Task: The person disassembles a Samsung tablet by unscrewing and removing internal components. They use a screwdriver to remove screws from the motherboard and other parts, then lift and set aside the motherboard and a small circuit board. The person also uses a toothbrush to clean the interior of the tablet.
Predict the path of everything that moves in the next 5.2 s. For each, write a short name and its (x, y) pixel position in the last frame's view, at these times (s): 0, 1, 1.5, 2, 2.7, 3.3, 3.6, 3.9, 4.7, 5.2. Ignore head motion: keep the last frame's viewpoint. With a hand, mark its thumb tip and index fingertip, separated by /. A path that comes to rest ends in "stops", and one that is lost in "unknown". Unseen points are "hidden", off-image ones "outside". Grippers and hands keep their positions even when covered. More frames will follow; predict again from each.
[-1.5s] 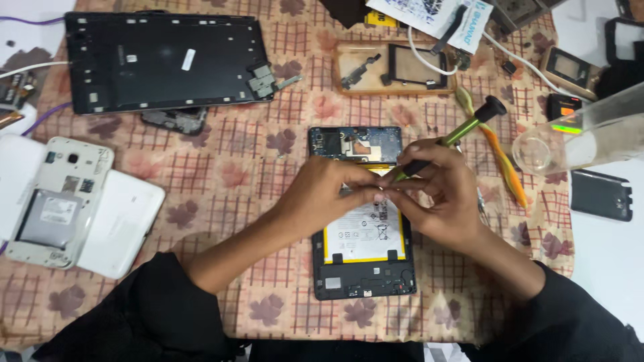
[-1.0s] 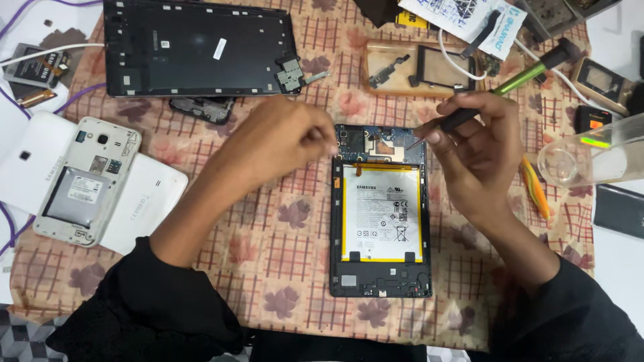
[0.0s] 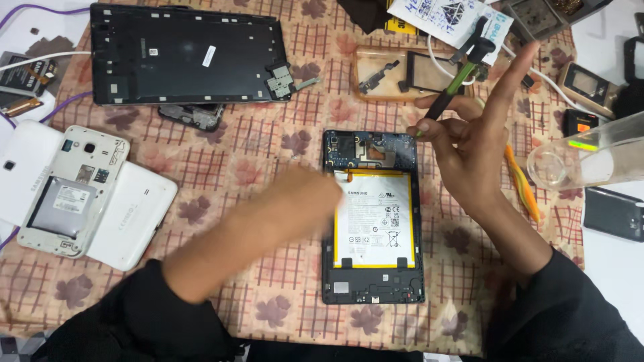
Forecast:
green and black screwdriver: (454, 88) (413, 104) (475, 69) (498, 57) (408, 105) (408, 105) (396, 112) stops
left hand: (312, 219)/(311, 221) (368, 200)/(369, 157) (379, 183)/(383, 163) (391, 166)/(397, 156) (267, 142)/(266, 144) (363, 162)/(357, 148) (367, 170)/(358, 149) (370, 173)/(362, 151) (366, 171)/(362, 152) (365, 171)/(364, 152)
right hand: (430, 121)/(518, 66) (396, 126)/(445, 73) (442, 88)/(530, 36) (455, 78)/(575, 22) (389, 125)/(439, 72) (392, 126)/(439, 75) (386, 129)/(418, 83) (403, 122)/(425, 82) (402, 115)/(430, 81) (390, 120)/(424, 82)

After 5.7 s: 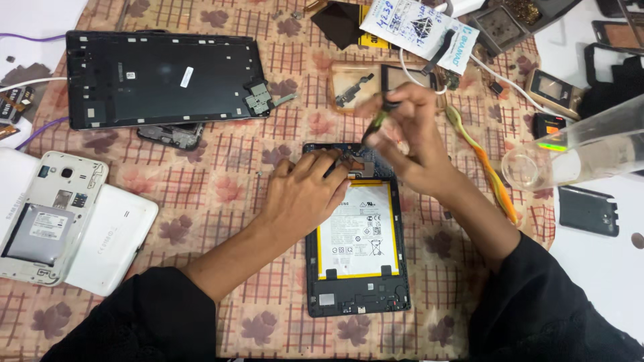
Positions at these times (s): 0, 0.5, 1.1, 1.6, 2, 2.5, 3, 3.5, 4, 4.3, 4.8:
green and black screwdriver: (375, 125) (375, 123) (376, 123) (374, 123) (371, 125) (378, 124) (390, 136) (395, 139) (375, 159) (369, 149) (366, 139)
blue tablet motherboard: (352, 162) (352, 162) (352, 162) (352, 162) (352, 162) (352, 162) (352, 162) (352, 162) (352, 162) (343, 164) (339, 164)
left hand: (346, 185)/(343, 165) (345, 184)/(344, 165) (344, 184)/(344, 165) (345, 183)/(343, 165) (345, 184)/(342, 167) (346, 185)/(344, 165) (340, 171)/(336, 172) (242, 143)/(246, 147) (308, 183)/(293, 141) (324, 236)/(320, 134) (324, 237)/(316, 133)
right hand: (374, 140)/(391, 104) (378, 128)/(397, 93) (379, 127)/(395, 90) (380, 132)/(394, 96) (367, 134)/(388, 95) (376, 132)/(398, 93) (381, 143)/(426, 105) (402, 143)/(381, 129) (353, 163)/(362, 151) (352, 148)/(360, 145) (351, 140)/(358, 145)

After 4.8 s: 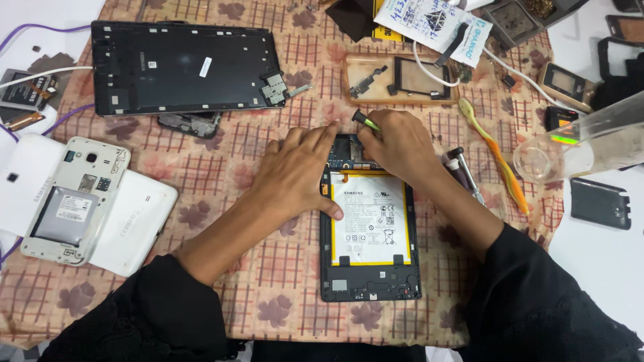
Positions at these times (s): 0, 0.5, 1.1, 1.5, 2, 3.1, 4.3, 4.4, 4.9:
green and black screwdriver: (378, 130) (387, 136) (495, 92) (477, 92) (406, 256) (440, 196) (405, 252) (404, 251) (394, 252)
blue tablet motherboard: (353, 152) (365, 151) (459, 116) stops
left hand: (336, 225)/(329, 123) (334, 221)/(341, 128) (336, 224)/(340, 120) (339, 224)/(343, 134) (340, 223)/(344, 146) (329, 263)/(369, 174) (336, 259)/(369, 172) stops
right hand: (364, 130)/(370, 136) (364, 146)/(369, 127) (470, 102)/(472, 89) (450, 97)/(450, 86) (388, 271)/(380, 252) (431, 211)/(458, 170) (391, 271)/(429, 243) (390, 269)/(428, 241) (387, 276)/(409, 251)

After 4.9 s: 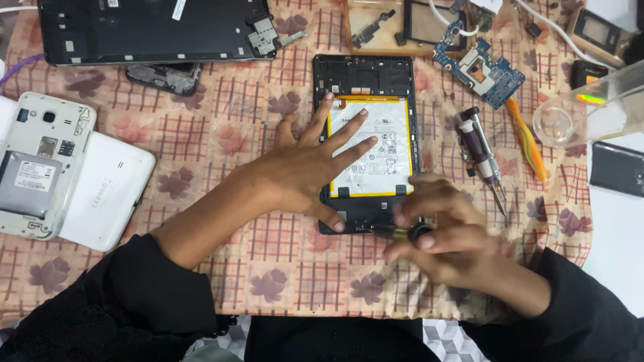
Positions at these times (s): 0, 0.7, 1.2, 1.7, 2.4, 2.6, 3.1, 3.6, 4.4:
left hand: (334, 236)/(371, 141) (332, 236)/(371, 142) (331, 239)/(371, 141) (338, 228)/(373, 141) (339, 231)/(373, 143) (338, 231)/(373, 142) (339, 231)/(374, 142) (339, 231)/(373, 142) (357, 243)/(374, 231)
right hand: (389, 257)/(417, 234) (388, 241)/(409, 222) (406, 230)/(417, 216) (416, 234)/(423, 220) (416, 249)/(428, 234) (408, 251)/(430, 228) (416, 240)/(439, 221) (409, 244)/(430, 228) (414, 252)/(436, 235)

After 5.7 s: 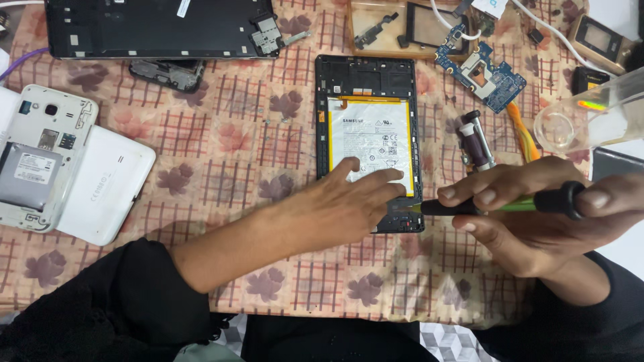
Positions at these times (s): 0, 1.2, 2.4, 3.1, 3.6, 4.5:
green and black screwdriver: (498, 205) (454, 180) (408, 192) (393, 190) (396, 203) (396, 191)
left hand: (347, 217)/(364, 208) (275, 128)/(282, 119) (344, 215)/(355, 146) stops
right hand: (471, 220)/(580, 183) (441, 188)/(513, 154) (395, 207)/(448, 181) (388, 204)/(420, 178) (394, 212)/(422, 194) (398, 202)/(426, 182)

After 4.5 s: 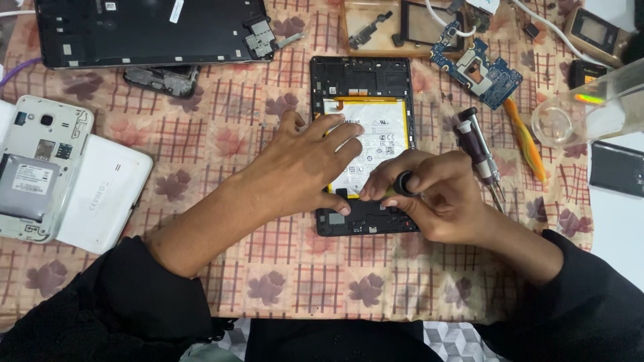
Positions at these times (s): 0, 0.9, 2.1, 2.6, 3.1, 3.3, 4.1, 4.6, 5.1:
green and black screwdriver: (390, 191) (390, 202) (382, 193) (391, 192) (478, 178) (487, 180) (468, 196) (470, 197) (467, 205)
left hand: (343, 216)/(352, 148) (341, 216)/(355, 150) (341, 217)/(354, 148) (346, 218)/(359, 158) (266, 129)/(286, 137) (227, 127)/(231, 115) (235, 121)/(241, 131) (305, 143)/(330, 138) (370, 221)/(378, 216)
right hand: (393, 202)/(419, 181) (385, 211)/(418, 185) (380, 216)/(409, 184) (387, 208)/(423, 177) (465, 182)/(539, 158) (473, 187)/(534, 158) (459, 211)/(504, 179) (461, 214)/(504, 186) (460, 221)/(491, 208)

